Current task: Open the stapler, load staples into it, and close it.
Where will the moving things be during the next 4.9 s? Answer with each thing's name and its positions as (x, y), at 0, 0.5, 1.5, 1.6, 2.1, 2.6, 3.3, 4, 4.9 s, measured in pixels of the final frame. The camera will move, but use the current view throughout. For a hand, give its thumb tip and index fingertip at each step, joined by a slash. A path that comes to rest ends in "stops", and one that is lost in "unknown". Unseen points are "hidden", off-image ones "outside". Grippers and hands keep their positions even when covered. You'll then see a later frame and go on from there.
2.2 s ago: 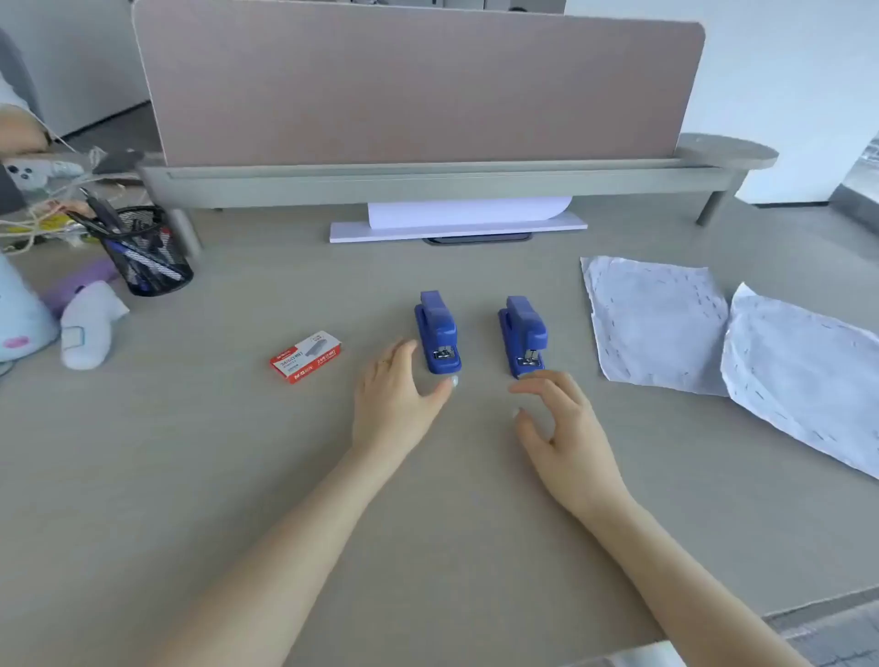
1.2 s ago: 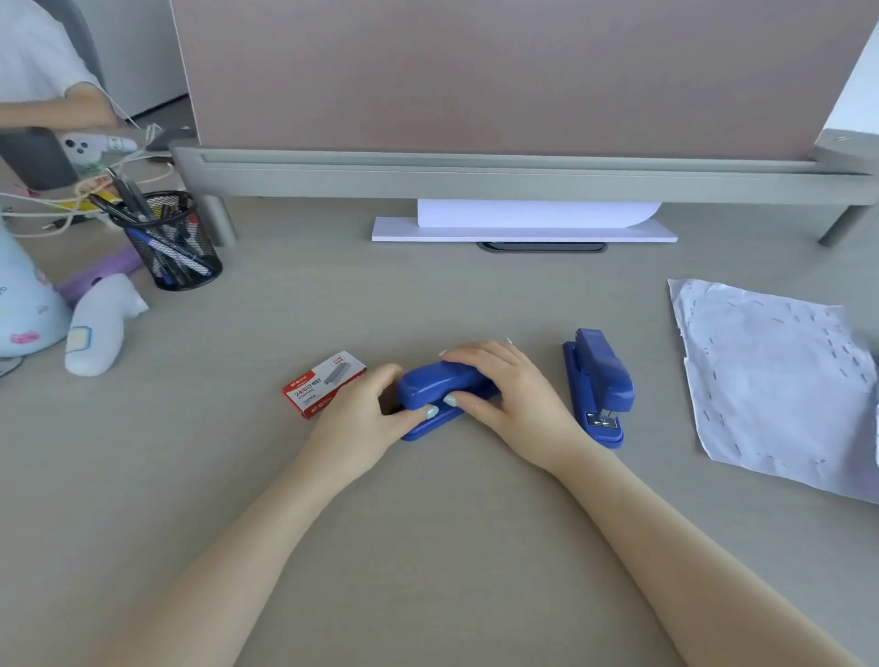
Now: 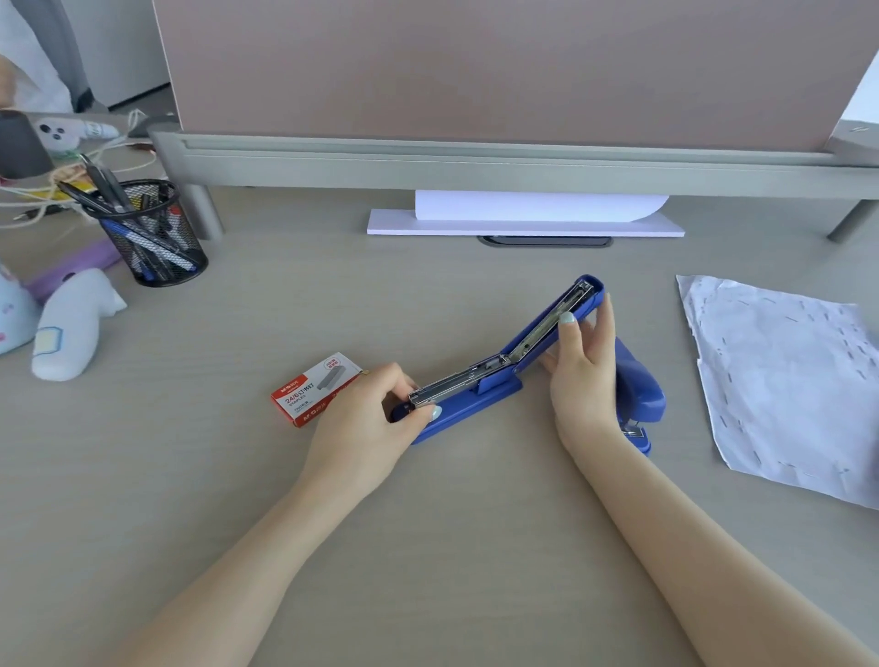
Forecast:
blue stapler: (494, 371) (487, 368) (471, 386) (471, 386) (471, 386) (471, 386) (471, 386) (457, 390) (460, 393)
red and white staple box: (316, 388) (316, 388) (398, 385) (397, 385) (389, 376) (398, 388) (357, 363) hidden hidden
silver strip of staples: hidden hidden hidden hidden hidden hidden (470, 346) (438, 378) (424, 396)
left hand: (432, 402)/(413, 405) (426, 401)/(402, 403) (415, 413)/(405, 353) (414, 412)/(406, 354) (407, 396)/(396, 345) (417, 411)/(407, 356) (368, 378)/(353, 348) (426, 410)/(403, 406) (426, 415)/(396, 384)
right hand: (562, 314)/(571, 286) (575, 354)/(577, 300) (439, 381)/(425, 337) (441, 377)/(418, 341) (463, 374)/(426, 355) (453, 373)/(426, 360) (479, 346)/(479, 356) (449, 358)/(439, 356) (439, 375)/(433, 386)

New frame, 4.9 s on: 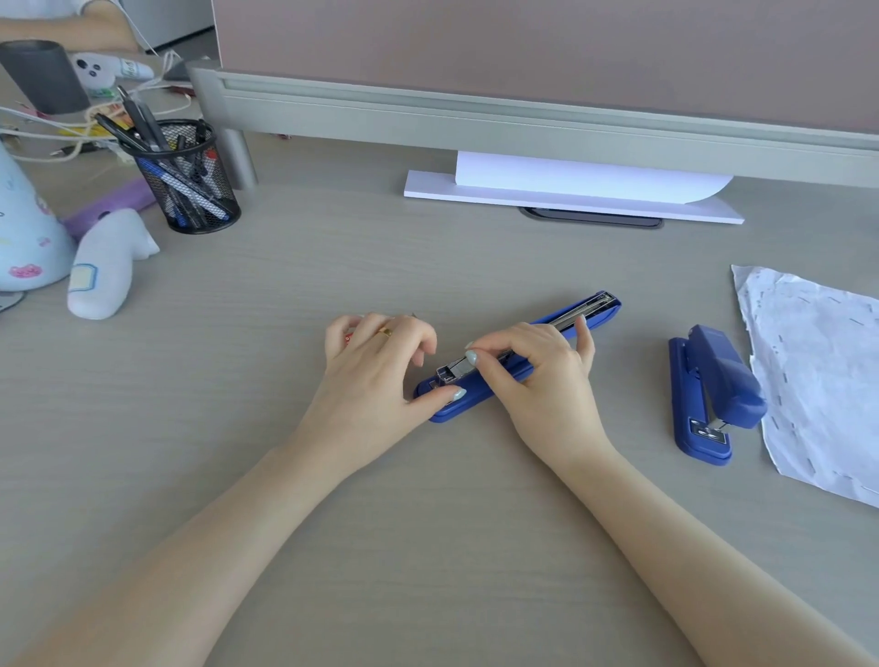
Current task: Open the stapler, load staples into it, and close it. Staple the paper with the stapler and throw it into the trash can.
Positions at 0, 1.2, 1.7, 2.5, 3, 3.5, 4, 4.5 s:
blue stapler: (505, 366) (525, 346) (470, 373) (499, 382) (547, 410) (527, 422) (493, 430) (467, 416)
white paper with staples: (817, 381) (817, 381) (817, 381) (817, 381) outside (872, 299) (580, 299) (655, 328)
left hand: (462, 386)/(432, 352) (456, 383)/(416, 386) (458, 394)/(426, 382) (470, 409)/(465, 348) (551, 449)/(563, 344) (534, 453)/(512, 377) (514, 455)/(456, 398) (494, 427)/(432, 392)
right hand: (477, 347)/(470, 358) (588, 278)/(609, 213) (490, 365)/(470, 342) (774, 399)/(831, 378) (822, 415)/(815, 416) (878, 356)/(853, 358) (621, 381)/(616, 385) (774, 439)/(759, 437)

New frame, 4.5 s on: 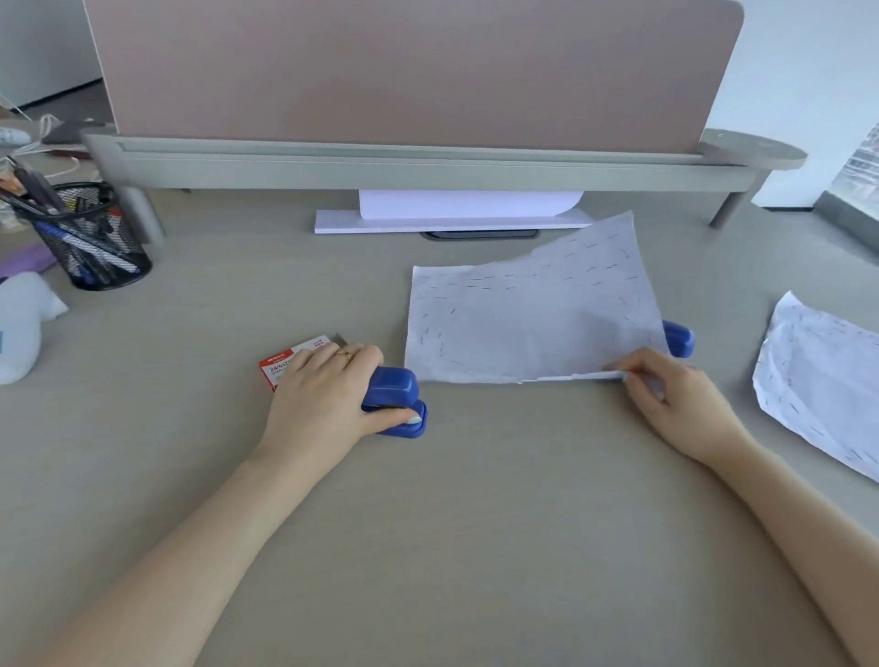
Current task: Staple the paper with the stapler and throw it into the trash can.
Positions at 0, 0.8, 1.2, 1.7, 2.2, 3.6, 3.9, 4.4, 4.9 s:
blue stapler: (389, 399) (379, 373) (364, 381) (378, 375) (391, 369) (385, 363) (389, 360) (366, 368) (338, 365)
white paper with staples: (536, 314) (520, 366) (521, 375) (503, 374) (500, 375) (500, 375) (500, 375) (512, 369) (546, 352)
left hand: (416, 408)/(360, 392) (402, 382)/(374, 365) (364, 307)/(358, 328) (356, 334)/(350, 356) (382, 313)/(369, 337) (364, 327)/(366, 336) (379, 310)/(368, 338) (366, 337)/(343, 373) (455, 458)/(461, 394)
right hand: (629, 381)/(619, 382) (477, 435)/(439, 424) (463, 446)/(444, 451) (454, 448)/(433, 453) (455, 419)/(439, 389) (423, 342)/(390, 313) (437, 340)/(414, 294) (419, 473)/(440, 372) (477, 460)/(470, 366)

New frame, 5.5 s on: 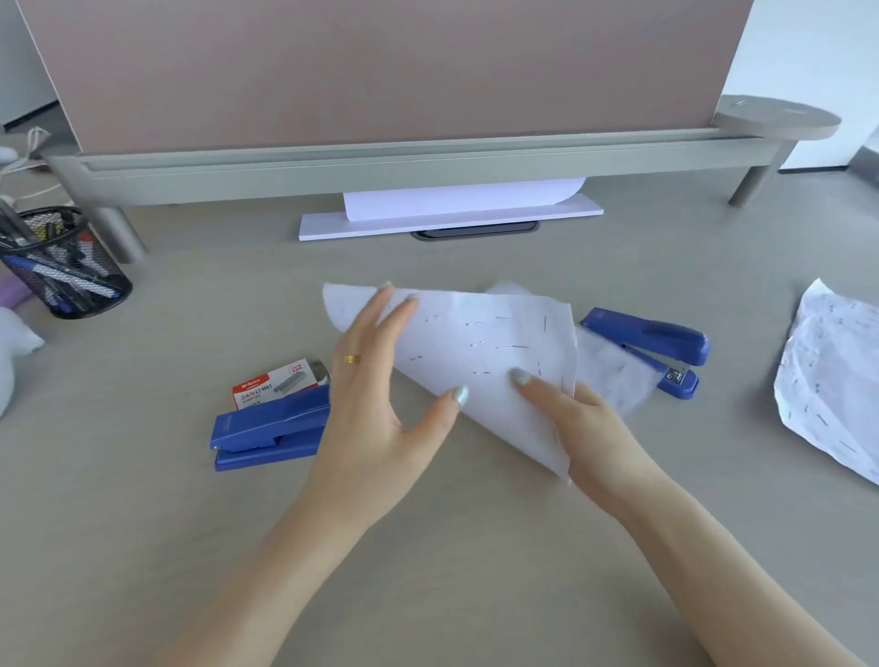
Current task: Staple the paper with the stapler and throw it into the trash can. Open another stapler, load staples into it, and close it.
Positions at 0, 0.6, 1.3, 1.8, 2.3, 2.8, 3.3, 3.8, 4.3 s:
white paper with staples: (488, 358) (468, 364) outside hidden outside outside outside hidden hidden
white paper with staples: (832, 378) (832, 378) (832, 378) (832, 378) (832, 378) (832, 378) (832, 378) (832, 378) outside
left hand: (459, 391)/(426, 297) (447, 364)/(412, 286) outside unknown
right hand: (509, 378)/(496, 392) (518, 379)/(474, 372) outside unknown

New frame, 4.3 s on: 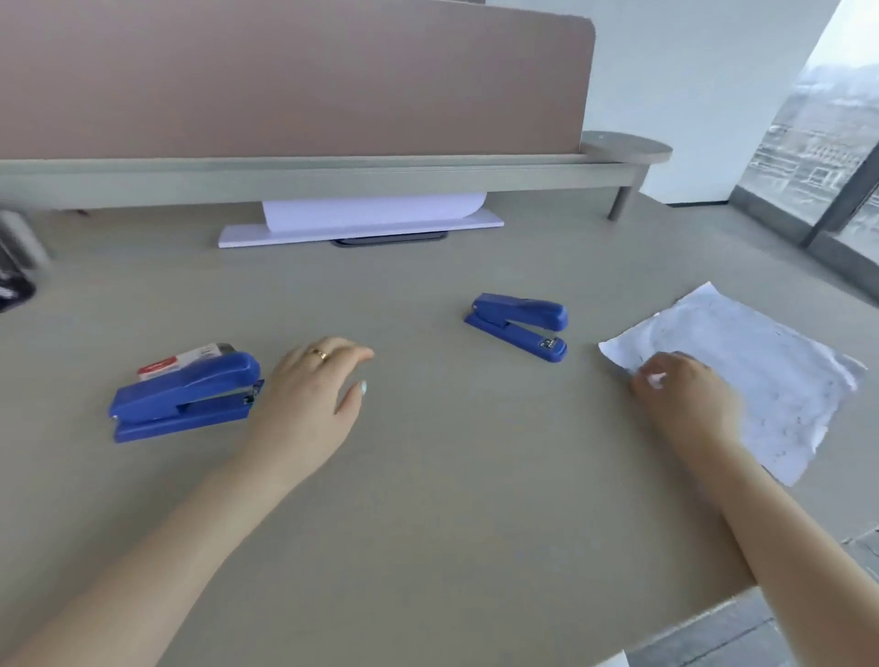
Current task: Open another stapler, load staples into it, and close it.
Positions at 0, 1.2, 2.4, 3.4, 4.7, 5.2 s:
blue stapler: (185, 396) (358, 308) (367, 304) stops
blue stapler: (518, 325) (497, 339) (374, 348) (423, 354) (389, 331) (389, 331)
red and white staple box: (180, 362) (180, 362) (180, 362) (180, 362) (297, 358) (305, 367)
white paper with staples: (742, 371) (557, 336) stops
left hand: (355, 384)/(365, 356) (421, 305)/(407, 294) (364, 377)/(370, 369) (354, 371)/(349, 348) (334, 387)/(329, 340) (339, 394)/(333, 347)
right hand: (648, 374)/(642, 387) (511, 348)/(518, 325) (355, 325)/(364, 315) (527, 311)/(509, 317) (351, 358)/(333, 351) (346, 365)/(335, 363)

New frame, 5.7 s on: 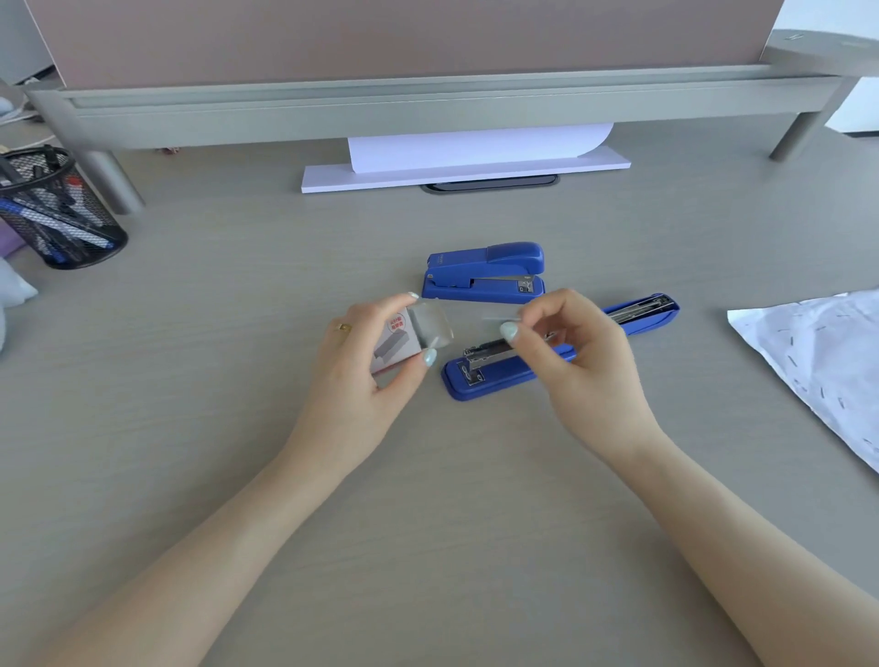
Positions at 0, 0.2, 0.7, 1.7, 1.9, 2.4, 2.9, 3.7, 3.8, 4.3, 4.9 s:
blue stapler: (549, 347) (549, 347) (549, 347) (523, 358) (525, 359) (529, 358) (551, 348) (574, 338) (564, 336) (509, 355) (517, 360)
red and white staple box: (398, 338) (368, 332) (322, 345) stops
silver strip of staples: (500, 320) (532, 302) (501, 334) (498, 343) (499, 343) (488, 353) (488, 353) (488, 353) (488, 353) hidden hidden
left hand: (429, 350)/(421, 294) (389, 337)/(385, 299) (406, 340)/(387, 304) (475, 363)/(466, 347) (475, 364)/(468, 348) (470, 365)/(466, 337) (462, 367)/(462, 349) (457, 366)/(457, 358) (457, 365)/(459, 358) (462, 367)/(460, 356) (466, 382)/(482, 315)
right hand: (502, 327)/(519, 342) (538, 305)/(550, 319) (515, 319)/(503, 314) (510, 324)/(499, 323) (512, 325)/(500, 323) (534, 329)/(504, 332) (580, 320)/(532, 301) (623, 257)/(651, 206) (577, 275)/(589, 220) (499, 345)/(487, 305) (524, 359)/(484, 314)

